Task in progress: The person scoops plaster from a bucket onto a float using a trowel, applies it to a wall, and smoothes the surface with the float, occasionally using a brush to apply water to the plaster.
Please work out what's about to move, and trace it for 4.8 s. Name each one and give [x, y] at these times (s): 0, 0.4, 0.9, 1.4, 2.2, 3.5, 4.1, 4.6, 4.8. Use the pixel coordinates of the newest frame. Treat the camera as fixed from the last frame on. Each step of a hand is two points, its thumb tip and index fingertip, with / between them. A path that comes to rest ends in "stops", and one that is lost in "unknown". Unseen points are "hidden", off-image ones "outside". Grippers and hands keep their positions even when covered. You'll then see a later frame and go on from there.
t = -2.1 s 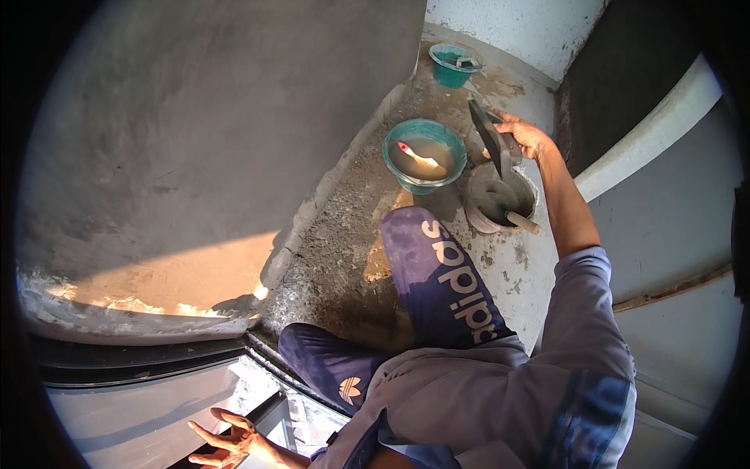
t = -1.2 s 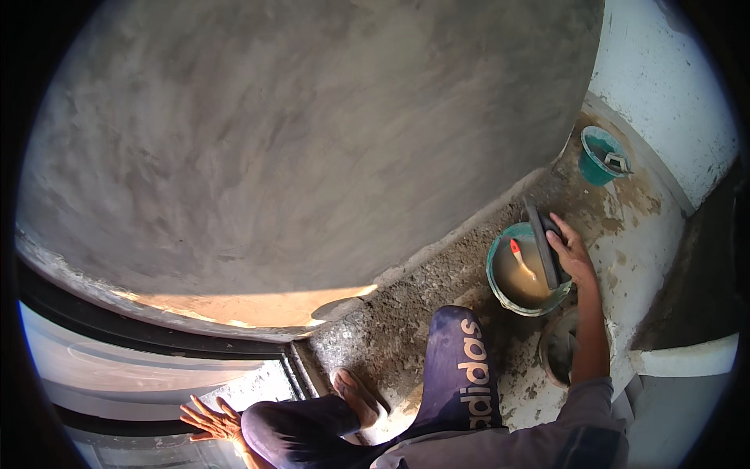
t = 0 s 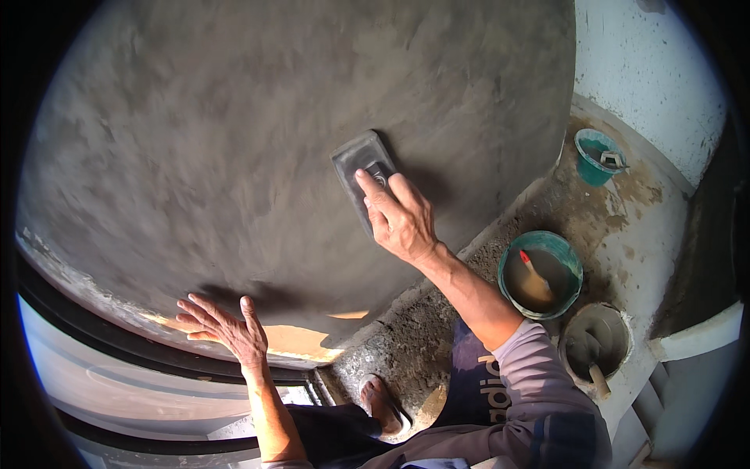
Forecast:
dark gray rectangular plastering float: [368, 179] [389, 108] [424, 11] [361, 10] [343, 59] [611, 326] [588, 365] [589, 328] [506, 261]
right hand: [371, 183]/[356, 153] [415, 89]/[416, 59] [408, 16]/outside outside [343, 57]/[331, 28] [607, 308]/[603, 306] [591, 342]/[584, 342] [599, 327]/[591, 322] [529, 263]/[522, 239]

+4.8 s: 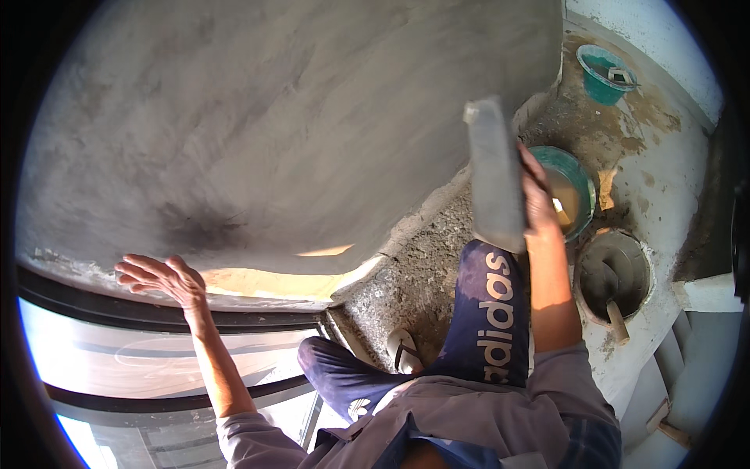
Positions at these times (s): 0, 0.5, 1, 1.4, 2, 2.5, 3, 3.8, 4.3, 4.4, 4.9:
dark gray rectangular plastering float: [496, 176] [332, 204] [277, 150] [295, 118] [299, 155] [450, 91] [544, 215] [446, 121] [378, 79] [341, 128] [391, 86]
left hand: [175, 257]/[126, 255] [113, 244]/[77, 240] [111, 256]/[76, 239] unknown
right hand: [521, 176]/[512, 151] [337, 192]/[343, 154] [292, 175]/[294, 145] [293, 136]/[305, 103] [300, 160]/[304, 119] [445, 87]/[459, 61] [543, 204]/[547, 197] [449, 118]/[457, 90] [376, 69]/[386, 36] [351, 117]/[351, 87] [392, 98]/[397, 72]

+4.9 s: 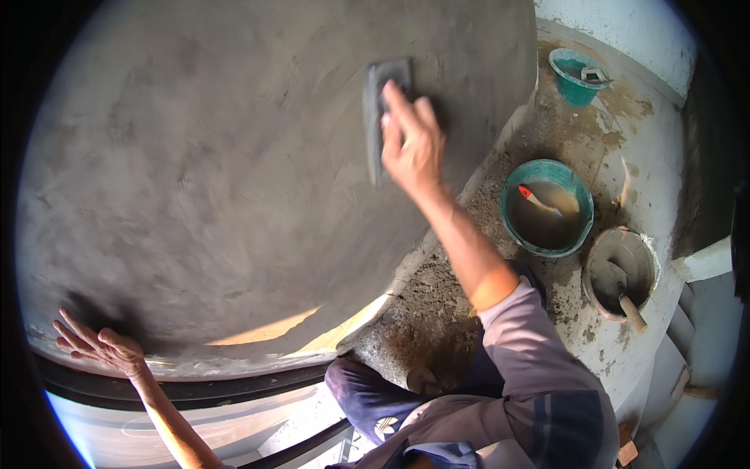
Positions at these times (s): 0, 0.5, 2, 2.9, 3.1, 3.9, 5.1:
dark gray rectangular plastering float: [388, 117] [393, 111] [441, 91] [427, 115] [424, 129] [424, 89] [290, 214]
right hand: [389, 131]/[393, 102] [394, 119]/[389, 91] [443, 90]/[452, 70] [429, 106]/[435, 82] [433, 109]/[439, 84] [427, 73]/[429, 46] [307, 236]/[281, 224]

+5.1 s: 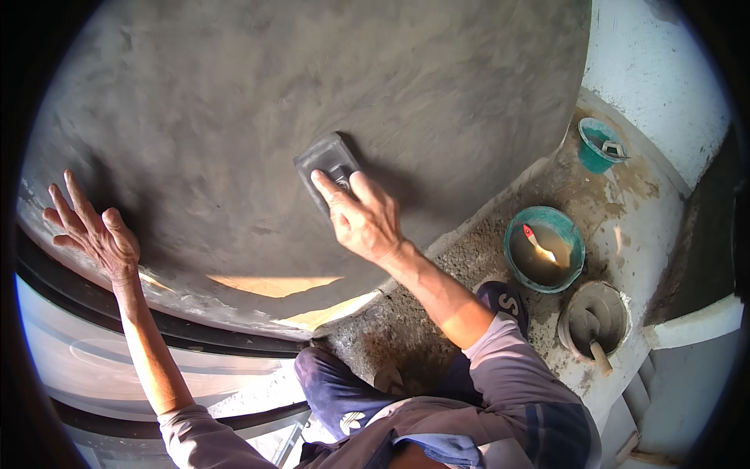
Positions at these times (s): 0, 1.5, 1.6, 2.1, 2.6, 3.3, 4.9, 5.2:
dark gray rectangular plastering float: [334, 179] [369, 84] [333, 145] [234, 178] [363, 84] [351, 131] [303, 207] [309, 23]
right hand: [340, 205]/[325, 185] [361, 78]/[368, 34] [337, 119]/[338, 71] [260, 176]/[217, 163] [365, 95]/[354, 58] [368, 149]/[343, 125] [301, 192]/[253, 192] [298, 24]/outside

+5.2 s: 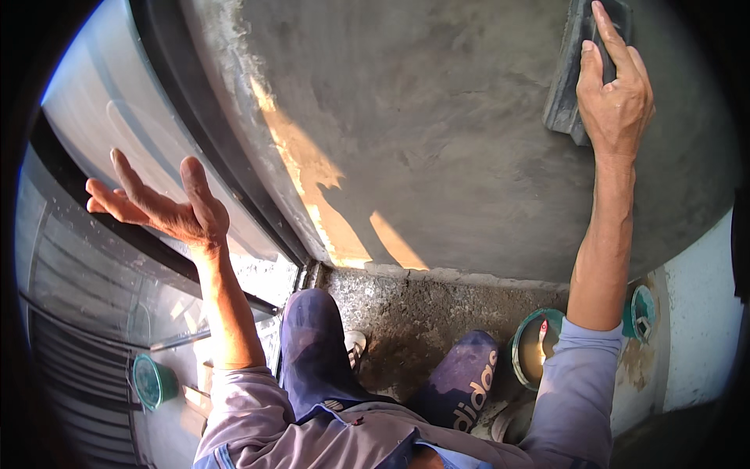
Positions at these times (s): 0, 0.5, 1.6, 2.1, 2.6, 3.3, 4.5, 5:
dark gray rectangular plastering float: [586, 73] [444, 148] [394, 255] [571, 326] [544, 368] [531, 306] [312, 158] [314, 152]
left hand: [196, 149]/[118, 143] [149, 206]/[86, 212] [157, 207]/[88, 203] unknown
right hand: [578, 63]/[580, 24] [441, 155]/[407, 130] [377, 258]/[363, 252] [576, 314]/[589, 298] [542, 363]/[545, 351] [539, 322]/[560, 283] [434, 367]/[419, 352] [430, 357]/[418, 344]

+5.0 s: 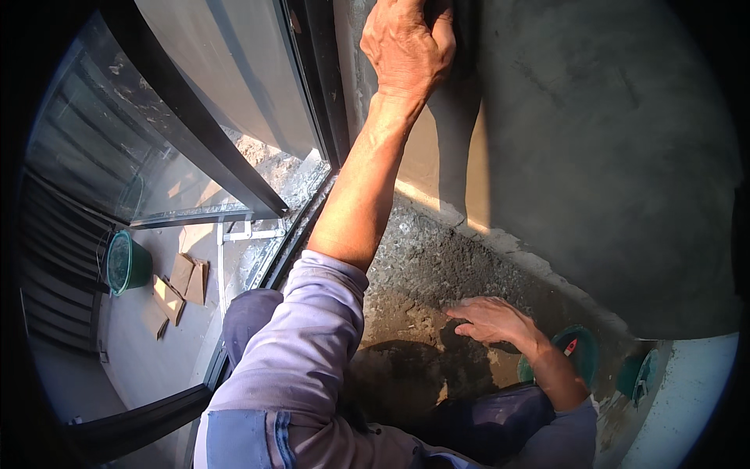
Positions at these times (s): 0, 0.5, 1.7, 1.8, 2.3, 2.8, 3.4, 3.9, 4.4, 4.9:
dark gray rectangular plastering float: [431, 12] [402, 54] [470, 75] [436, 161] [592, 312] [550, 348] [558, 247] [422, 173] [431, 107] hidden
left hand: [431, 41]/[424, 0] [411, 78]/[395, 45] [476, 86]/[458, 48] [450, 163]/[435, 136] [583, 318]/[605, 300] [545, 378]/[552, 372] [550, 261]/[540, 240] [422, 182]/[423, 148] [441, 127]/[445, 97] [448, 46]/[457, 8]
right hand: [458, 330]/[448, 308] [460, 324]/[454, 302] [486, 336]/[482, 316] [481, 332]/[476, 312] [610, 445]/[628, 413] [551, 452]/[570, 427] [545, 429]/[558, 407] [526, 393]/[543, 375] [516, 365]/[528, 348] [513, 367]/[528, 349]

